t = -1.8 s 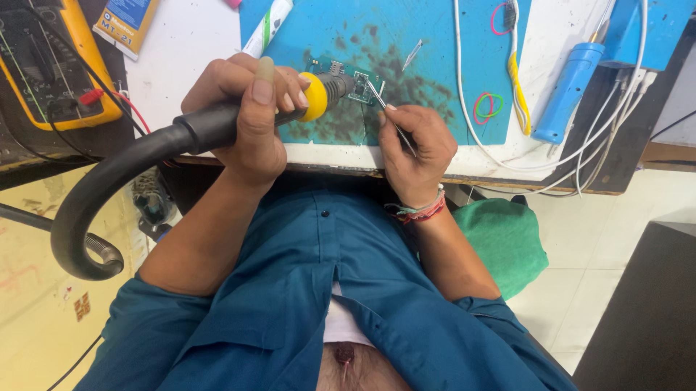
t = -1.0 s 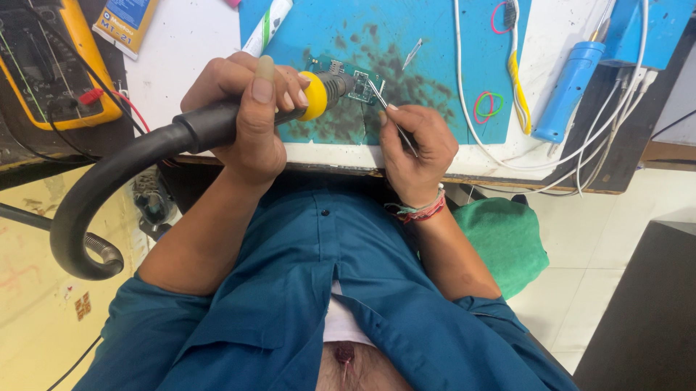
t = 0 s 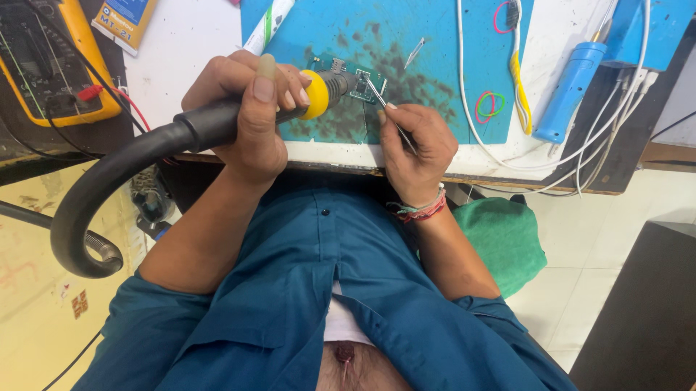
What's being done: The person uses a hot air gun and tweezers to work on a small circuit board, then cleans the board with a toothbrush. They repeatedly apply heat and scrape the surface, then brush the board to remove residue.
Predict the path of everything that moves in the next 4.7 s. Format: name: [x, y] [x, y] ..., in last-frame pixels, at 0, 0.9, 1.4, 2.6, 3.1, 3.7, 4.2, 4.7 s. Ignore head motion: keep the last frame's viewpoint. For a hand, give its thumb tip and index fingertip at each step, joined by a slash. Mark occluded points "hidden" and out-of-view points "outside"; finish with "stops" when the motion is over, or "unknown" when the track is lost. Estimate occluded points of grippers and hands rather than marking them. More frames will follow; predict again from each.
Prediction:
black and yellow hot air gun: [272, 109] [271, 108] [272, 108] [272, 108] [272, 109] [177, 161] hidden hidden
left hand: [264, 79]/[270, 94] [262, 79]/[269, 91] [262, 80]/[269, 92] [262, 80]/[269, 92] [262, 79]/[266, 93] [98, 180]/[141, 162] outside outside

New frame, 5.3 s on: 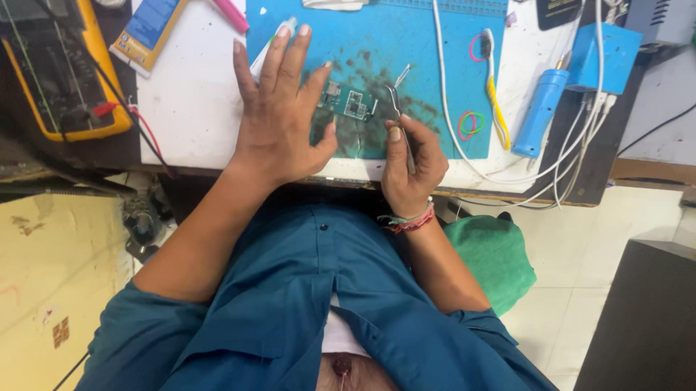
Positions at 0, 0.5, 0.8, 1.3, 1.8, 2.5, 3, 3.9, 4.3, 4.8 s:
metal tweezers: [402, 128] [406, 128] [403, 130] [399, 135] [399, 131] [400, 137] [401, 141] [398, 137] [396, 137] [383, 133]
left hand: [331, 126]/[321, 75] [329, 121]/[322, 76] [330, 118]/[323, 79] [329, 121]/[322, 87] [330, 118]/[322, 84] [330, 122]/[322, 85] [332, 127]/[323, 85] [332, 125]/[321, 100] stops
right hand: [395, 132]/[403, 118] [400, 128]/[407, 112] [397, 129]/[403, 114] [393, 134]/[399, 121] [391, 130]/[397, 117] [392, 133]/[398, 121] [392, 136]/[399, 127] [390, 132]/[398, 122] [387, 130]/[395, 122] [375, 130]/[382, 119]

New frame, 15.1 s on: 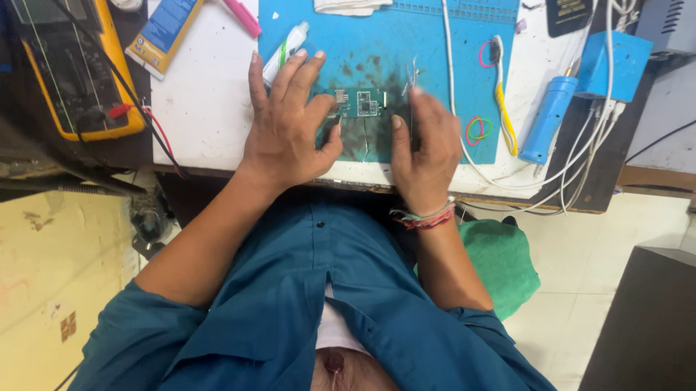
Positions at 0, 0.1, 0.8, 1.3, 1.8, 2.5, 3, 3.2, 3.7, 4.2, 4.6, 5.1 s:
small green circuit board: [353, 103] [351, 103] [347, 113] [347, 114] [346, 118] [345, 118] [347, 117] [353, 122] [347, 118] stops
yellow and white toothbrush: [500, 97] [500, 97] [400, 135] [378, 133] [382, 146] [381, 122] [379, 106] [384, 146] [391, 162] [388, 165] [386, 153] [387, 157]
left hand: [336, 128]/[326, 110] [337, 128]/[328, 104] [339, 135]/[326, 106] [342, 138]/[329, 104] [341, 138]/[329, 101] [341, 140]/[327, 108] [339, 141]/[335, 108] [339, 134]/[330, 111] [347, 152]/[333, 119] stops
right hand: [400, 120]/[416, 93] [438, 103]/[466, 78] [403, 148]/[400, 122] [386, 165]/[371, 125] [391, 168]/[375, 128] [392, 158]/[375, 118] [384, 119]/[380, 86] [390, 152]/[388, 126] [393, 179]/[380, 153] [392, 181]/[375, 151] [394, 182]/[376, 153] [397, 185]/[374, 154]

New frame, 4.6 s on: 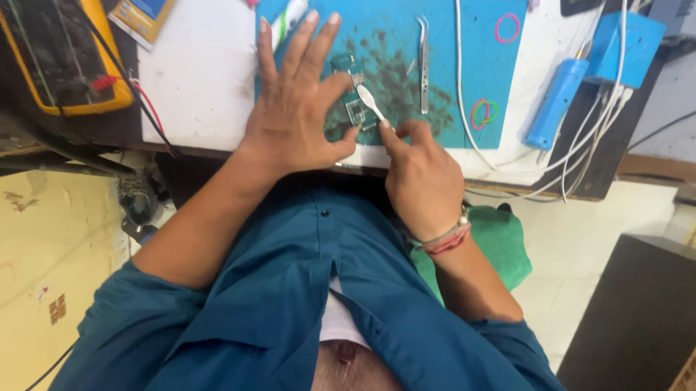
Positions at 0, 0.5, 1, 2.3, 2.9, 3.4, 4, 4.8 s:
metal tweezers: [424, 67] [424, 67] [424, 67] [424, 67] [436, 60] [472, 111] [446, 126] [414, 119]
small green circuit board: [353, 95] [351, 97] [348, 95] [353, 96] [369, 88] [374, 94] [366, 92] [366, 92]
yellow and white toothbrush: [393, 133] [394, 137] [409, 157] [408, 155] [469, 83] stops
left hand: [353, 131]/[338, 94] [349, 128]/[337, 89] [347, 126]/[336, 85] [351, 129]/[337, 96] [365, 130]/[343, 83] [349, 129]/[332, 98] [323, 140]/[313, 97] [3, 71]/outside
right hand: [400, 163]/[383, 132] [403, 166]/[381, 134] [413, 167]/[396, 145] [419, 166]/[401, 145] [424, 73]/[438, 67] [462, 103]/[469, 103] [430, 115]/[440, 101] [398, 114]/[405, 92]

